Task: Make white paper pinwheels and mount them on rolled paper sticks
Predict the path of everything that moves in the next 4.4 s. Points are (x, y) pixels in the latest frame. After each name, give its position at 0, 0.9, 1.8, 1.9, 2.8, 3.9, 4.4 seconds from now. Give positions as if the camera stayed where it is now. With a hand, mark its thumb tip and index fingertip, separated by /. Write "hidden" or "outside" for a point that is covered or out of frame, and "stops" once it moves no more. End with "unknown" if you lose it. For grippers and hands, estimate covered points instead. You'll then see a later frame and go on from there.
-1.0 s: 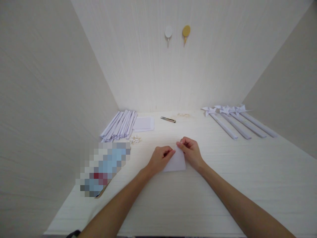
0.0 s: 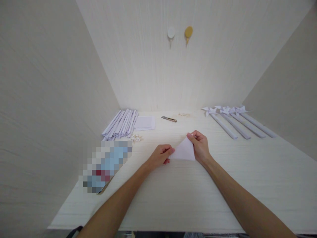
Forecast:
white paper square: (185, 151) (189, 140) (178, 139) (177, 141) (178, 140) (176, 139) (182, 134)
left hand: (175, 149)/(170, 156) (172, 144)/(171, 153) (177, 148)/(175, 153) (179, 150)/(176, 154) (174, 146)/(168, 153) (169, 140)/(161, 149) (165, 141)/(159, 150)
right hand: (187, 134)/(192, 139) (202, 127)/(201, 131) (175, 144)/(182, 153) (179, 138)/(188, 151) (182, 139)/(190, 151) (180, 140)/(187, 154) (190, 134)/(195, 149)

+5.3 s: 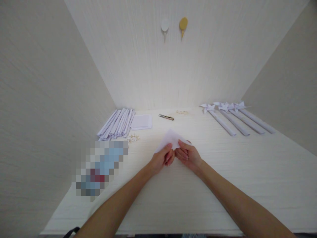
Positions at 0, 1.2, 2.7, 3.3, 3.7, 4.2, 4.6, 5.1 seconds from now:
white paper square: (173, 139) (156, 132) (156, 132) (155, 131) (160, 132) (167, 132) (159, 131) (158, 130)
small thread snips: (167, 117) (164, 117) (165, 119) (174, 121) (181, 136) (189, 135) (176, 148) (172, 148)
left hand: (172, 143)/(167, 160) (158, 135)/(158, 140) (156, 134)/(154, 140) (155, 134)/(154, 139) (160, 137)/(159, 140) (166, 140)/(165, 144) (160, 137)/(159, 141) (159, 137)/(157, 141)
right hand: (178, 139)/(188, 153) (167, 116)/(169, 115) (168, 121)/(165, 120) (173, 122)/(172, 121) (169, 137)/(173, 143) (180, 135)/(184, 139) (173, 141)/(168, 147) (169, 145)/(165, 148)

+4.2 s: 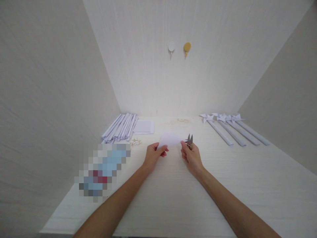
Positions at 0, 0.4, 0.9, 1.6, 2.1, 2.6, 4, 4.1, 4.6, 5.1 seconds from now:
white paper square: (169, 138) (161, 137) (161, 136) (161, 136) (162, 136) (162, 136) (160, 139) stops
small thread snips: (190, 142) (177, 153) (174, 152) stops
left hand: (168, 146)/(167, 150) (162, 142)/(161, 146) (161, 142)/(160, 146) (162, 141)/(160, 142) (162, 142)/(161, 142) (162, 142)/(161, 142) (165, 144)/(165, 144) stops
right hand: (182, 141)/(185, 146) (174, 146)/(170, 152) (171, 150)/(167, 153) stops

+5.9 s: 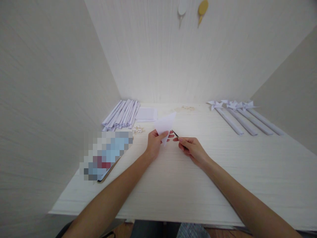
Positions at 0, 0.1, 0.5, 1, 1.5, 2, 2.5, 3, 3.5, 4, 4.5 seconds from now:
white paper square: (165, 126) (166, 131) (184, 143) (166, 126) (167, 125) (166, 125) (165, 125) (163, 124) (172, 132) (177, 137) (177, 139)
small thread snips: (179, 139) (179, 139) (185, 130) (179, 109) (175, 110) stops
left hand: (170, 131)/(170, 130) (170, 131)/(170, 131) (170, 131)/(169, 132) (169, 131)/(170, 133) (170, 131)/(170, 132) (169, 131)/(169, 132) (168, 130)/(168, 131) (167, 130)/(167, 131) (171, 137)/(171, 139) (174, 141)/(174, 144) (176, 138)/(177, 136)
right hand: (177, 138)/(173, 142) (177, 138)/(173, 142) (186, 130)/(180, 133) (177, 110)/(177, 111) (173, 110)/(174, 110) (173, 111)/(174, 110) (174, 104)/(174, 102) (180, 111)/(181, 108) (192, 132)/(188, 128) (192, 132)/(186, 137) (191, 132)/(187, 138)

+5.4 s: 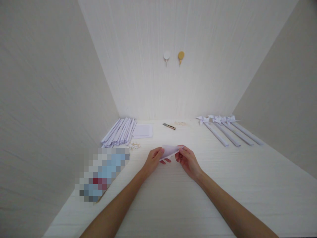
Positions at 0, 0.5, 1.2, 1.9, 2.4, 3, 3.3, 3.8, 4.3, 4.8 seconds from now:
white paper square: (169, 151) (170, 156) (169, 154) (169, 154) (169, 149) (170, 149) (176, 149) (172, 151) (171, 158) (168, 152)
left hand: (166, 148)/(170, 151) (166, 150)/(167, 152) (166, 150)/(165, 148) (163, 148)/(164, 150) (158, 145)/(157, 145) (157, 146)/(154, 143) (164, 152)/(162, 148) (168, 155)/(166, 156) (171, 158)/(170, 160) (168, 153)/(167, 154)
right hand: (179, 148)/(177, 150) (176, 157)/(176, 150) (177, 148)/(175, 151) (179, 148)/(176, 150) (182, 147)/(183, 146) (185, 147)/(186, 145) (189, 144)/(191, 142) (183, 147)/(184, 144) (183, 147)/(184, 144) (179, 126)/(181, 126)

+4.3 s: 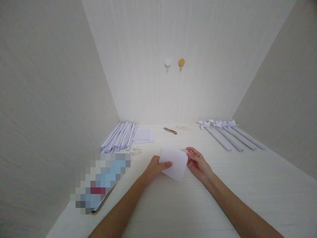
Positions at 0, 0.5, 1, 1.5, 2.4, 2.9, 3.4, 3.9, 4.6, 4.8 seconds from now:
white paper square: (174, 163) (171, 157) (170, 155) (169, 155) (165, 153) (172, 146) (160, 144) (154, 141) (157, 141) (158, 142)
small thread snips: (170, 131) (170, 131) (170, 130) (169, 130) (190, 152) (195, 152) (183, 159) (175, 163) stops
left hand: (173, 163)/(172, 166) (170, 158)/(169, 160) (168, 153)/(166, 154) (169, 152)/(166, 153) (166, 152)/(165, 156) (170, 154)/(168, 160) (163, 149)/(164, 154) (157, 146)/(157, 150) (160, 147)/(161, 149) (161, 147)/(162, 152)
right hand: (186, 153)/(187, 148) (180, 130)/(183, 131) (169, 131)/(172, 131) (169, 130)/(171, 132) (177, 154)/(180, 157) (180, 152)/(184, 156) (181, 152)/(175, 158) (173, 159)/(167, 165) stops

